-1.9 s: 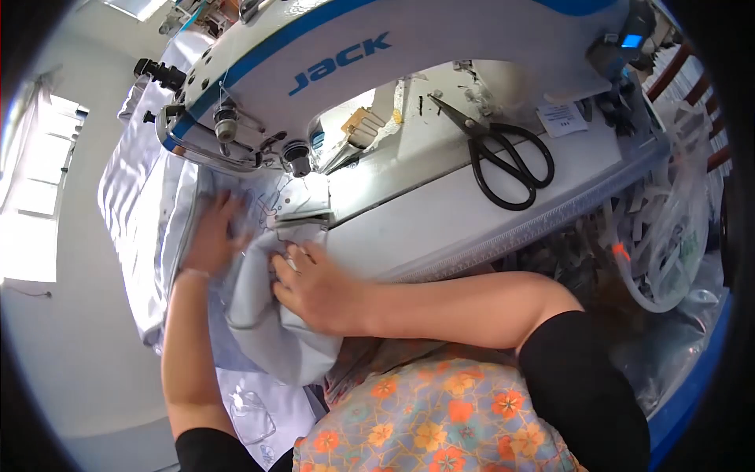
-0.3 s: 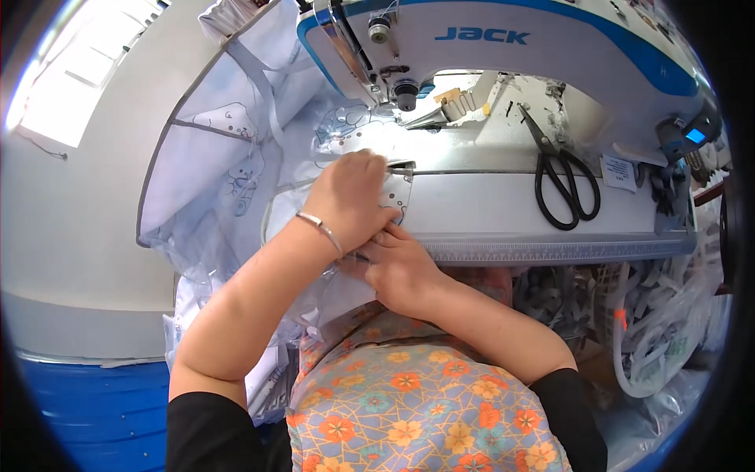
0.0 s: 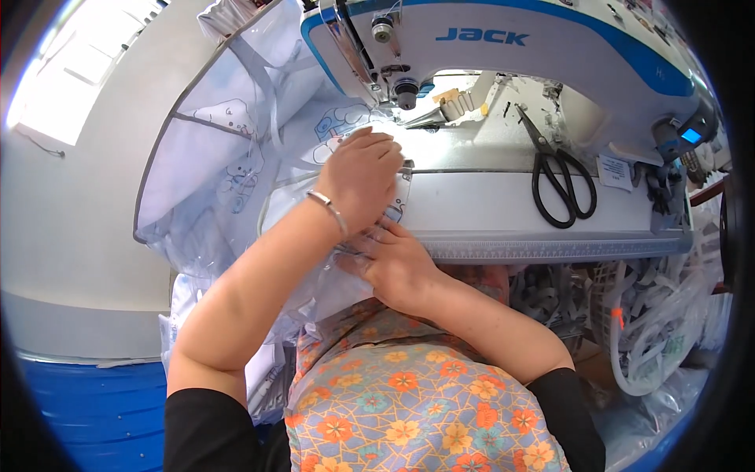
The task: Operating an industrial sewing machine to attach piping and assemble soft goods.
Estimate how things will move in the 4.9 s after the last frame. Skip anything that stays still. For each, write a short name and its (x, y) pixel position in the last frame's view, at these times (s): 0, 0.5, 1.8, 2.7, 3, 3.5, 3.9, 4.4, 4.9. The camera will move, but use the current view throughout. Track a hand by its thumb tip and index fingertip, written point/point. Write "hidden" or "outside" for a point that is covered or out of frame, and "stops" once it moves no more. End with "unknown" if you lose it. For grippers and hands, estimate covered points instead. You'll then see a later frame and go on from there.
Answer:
pale lavender printed fabric cover with clear plastic panel and grey piping: (265, 175) (266, 166) (268, 155) (214, 191) (240, 170) (263, 128) (248, 175) (233, 201) (246, 204)
left hand: (389, 175)/(393, 162) (401, 184)/(409, 162) (396, 187)/(403, 155) (355, 287)/(355, 262) (284, 198)/(272, 182) (271, 193)/(258, 178) (255, 285)/(239, 264) (283, 275)/(281, 239) (370, 344)/(360, 332)
right hand: (367, 274)/(340, 259) (375, 274)/(353, 264) (362, 263)/(350, 252) (400, 217)/(382, 200) (409, 250)/(384, 234) (360, 260)/(350, 243) (352, 270)/(336, 245) (333, 295)/(328, 285) (356, 295)/(352, 292)

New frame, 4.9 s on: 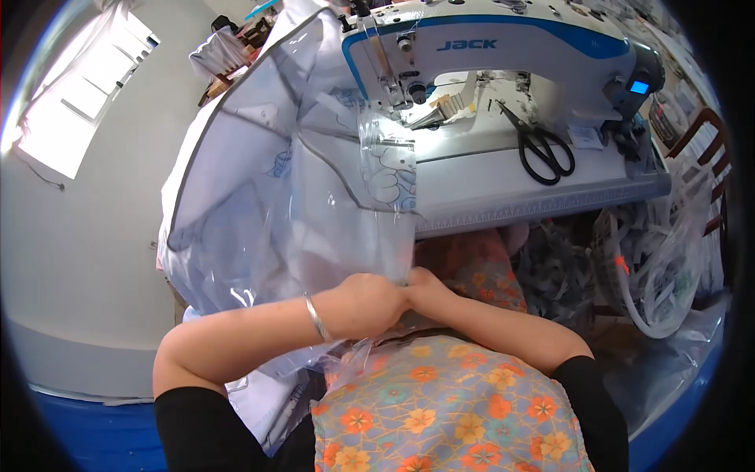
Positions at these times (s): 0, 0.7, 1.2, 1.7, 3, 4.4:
pale lavender printed fabric cover with clear plastic panel and grey piping: (289, 189) (297, 181) (312, 164) (324, 168) (376, 162) (376, 162)
pale lavender fabric strip: hidden hidden hidden (665, 295) (645, 255) (430, 238)
left hand: (407, 313)/(395, 307) (413, 181)/(402, 144) (394, 185)/(392, 149) (365, 211)/(369, 203) (641, 248)/(645, 228) (442, 238)/(452, 198)
right hand: (381, 284)/(375, 284) (416, 310)/(410, 309) (586, 263)/(581, 260) (660, 294)/(659, 296) (661, 244)/(653, 239) (462, 184)/(457, 196)

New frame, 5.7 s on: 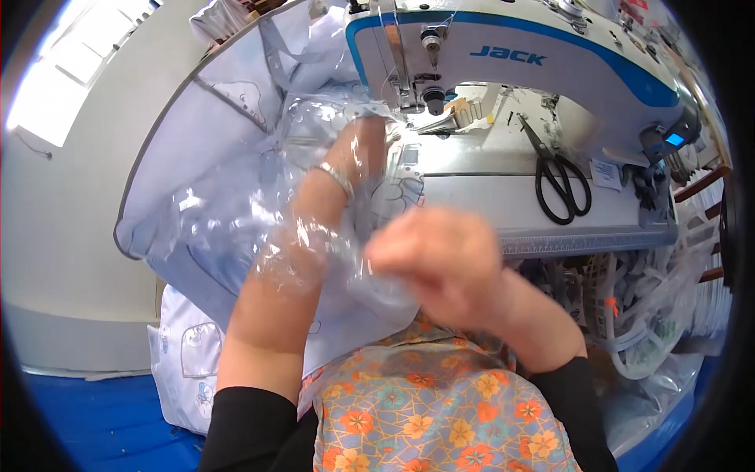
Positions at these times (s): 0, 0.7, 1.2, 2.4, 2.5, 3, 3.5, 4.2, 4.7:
pale lavender printed fabric cover with clear plastic panel and grey piping: (265, 189) (282, 185) (280, 186) (278, 191) (279, 189) (278, 187) (278, 184) (277, 181) (282, 174)
pale lavender fabric strip: hidden (347, 113) (344, 115) (328, 122) (329, 121) (330, 118) (328, 118) (329, 112) (334, 112)
left hand: (389, 138)/(389, 130) (395, 147)/(394, 145) (393, 155)/(385, 142) (402, 178)/(409, 159) (399, 179)/(407, 159) (396, 176)/(404, 146) (396, 174)/(403, 156) (402, 171)/(404, 159) (404, 195)/(403, 176)
right hand: (389, 256)/(378, 252) (413, 192)/(408, 170) (418, 190)/(408, 170) (425, 257)/(404, 235) (423, 252)/(406, 230) (436, 153)/(429, 146) (438, 141)/(428, 135) (447, 132)/(448, 119) (452, 139)/(457, 135)

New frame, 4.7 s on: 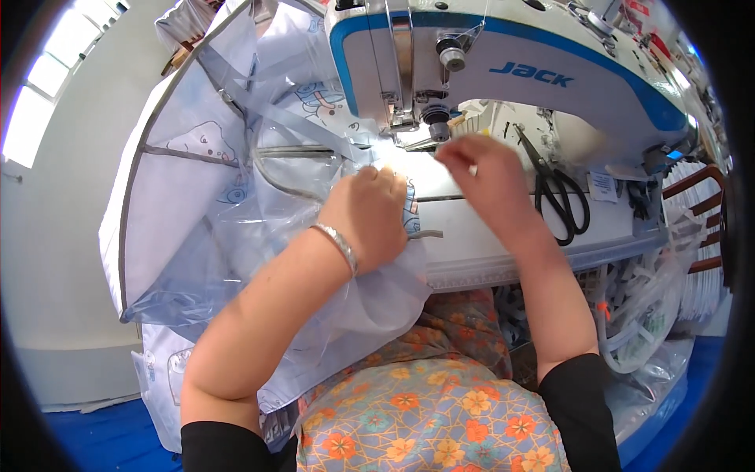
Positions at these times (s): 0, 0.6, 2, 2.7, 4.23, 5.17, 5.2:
pale lavender printed fabric cover with clear plastic panel and grey piping: (254, 206) (253, 217) (257, 236) (255, 214) (252, 210) (258, 191) (259, 190)
left hand: (392, 219)/(390, 196) (346, 254)/(350, 231) (383, 285)/(378, 278) (400, 253)/(400, 233) (387, 221)/(392, 208) (400, 209)/(408, 199) (399, 207)/(406, 197)
right hand: (446, 157)/(452, 152) (419, 250)/(406, 227) (378, 349)/(371, 343) (401, 309)/(396, 281) (412, 196)/(400, 167) (432, 184)/(410, 171) (432, 185)/(411, 172)

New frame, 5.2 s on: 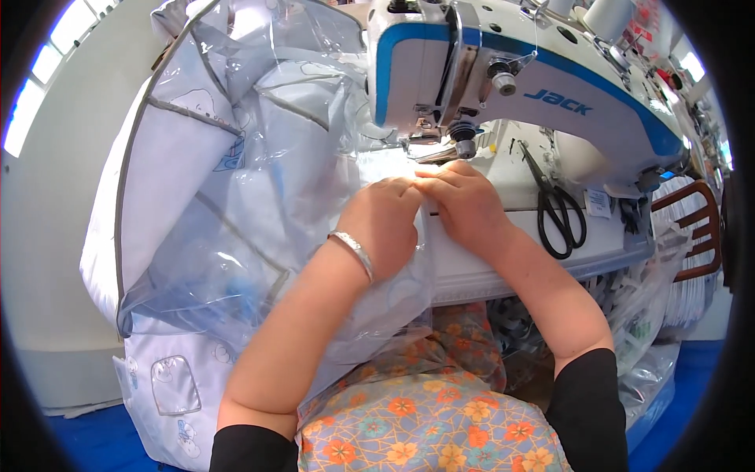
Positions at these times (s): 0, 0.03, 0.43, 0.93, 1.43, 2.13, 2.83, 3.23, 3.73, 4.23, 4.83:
pale lavender printed fabric cover with clear plastic panel and grey piping: (260, 195) (261, 194) (261, 196) (255, 201) (247, 209) (241, 203) (249, 202) (252, 200) (244, 212) (250, 215) (244, 209)
black scissors: (553, 204) (553, 204) (553, 204) (553, 204) (559, 211) (458, 222) (473, 224) (559, 218) (566, 208) stops
left hand: (408, 220)/(415, 210) (407, 218)/(414, 208) (411, 217)/(408, 211) (401, 195)/(397, 175) (408, 202)/(400, 179) (409, 209)/(408, 179) (406, 203)/(401, 179) (404, 202)/(399, 183) (388, 167)/(391, 161) (398, 168)/(397, 145) (397, 164)/(397, 164)
right hand: (438, 196)/(418, 182) (438, 197)/(419, 183) (433, 189)/(425, 184) (473, 193)/(472, 179) (571, 238)/(572, 206) (450, 204)/(448, 217) (470, 212)/(461, 212) (562, 229)/(565, 203) (443, 206)/(419, 193) (449, 203)/(432, 192) (445, 201)/(430, 191)

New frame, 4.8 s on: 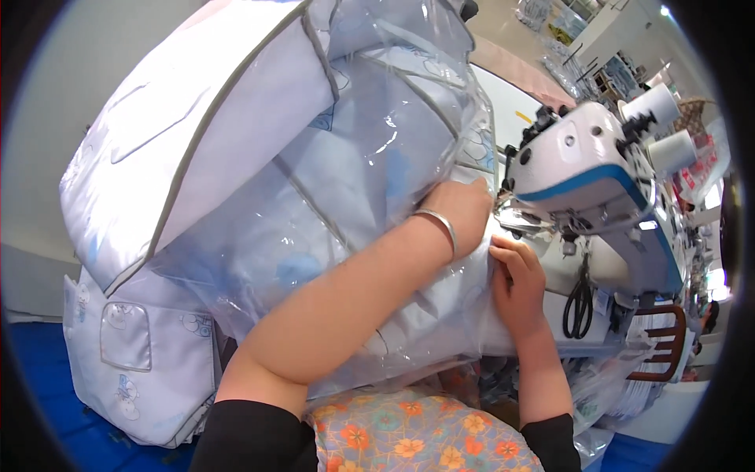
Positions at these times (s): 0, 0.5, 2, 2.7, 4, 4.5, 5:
pale lavender printed fabric cover with clear plastic panel and grey piping: (295, 189) (317, 239) (331, 245) (322, 230) (340, 198) (333, 223) (312, 232)
left hand: (474, 214)/(471, 212) (298, 316)/(291, 273) (298, 182)/(301, 179) (459, 304)/(472, 265) (443, 272)/(469, 235) (342, 290)/(349, 244) (190, 178)/(159, 143)
right hand: (501, 263)/(495, 251) (410, 365)/(400, 355) (384, 415)/(363, 411) (380, 357)/(369, 338) (414, 366)/(408, 360) (467, 310)/(466, 280) (457, 360)/(457, 350)

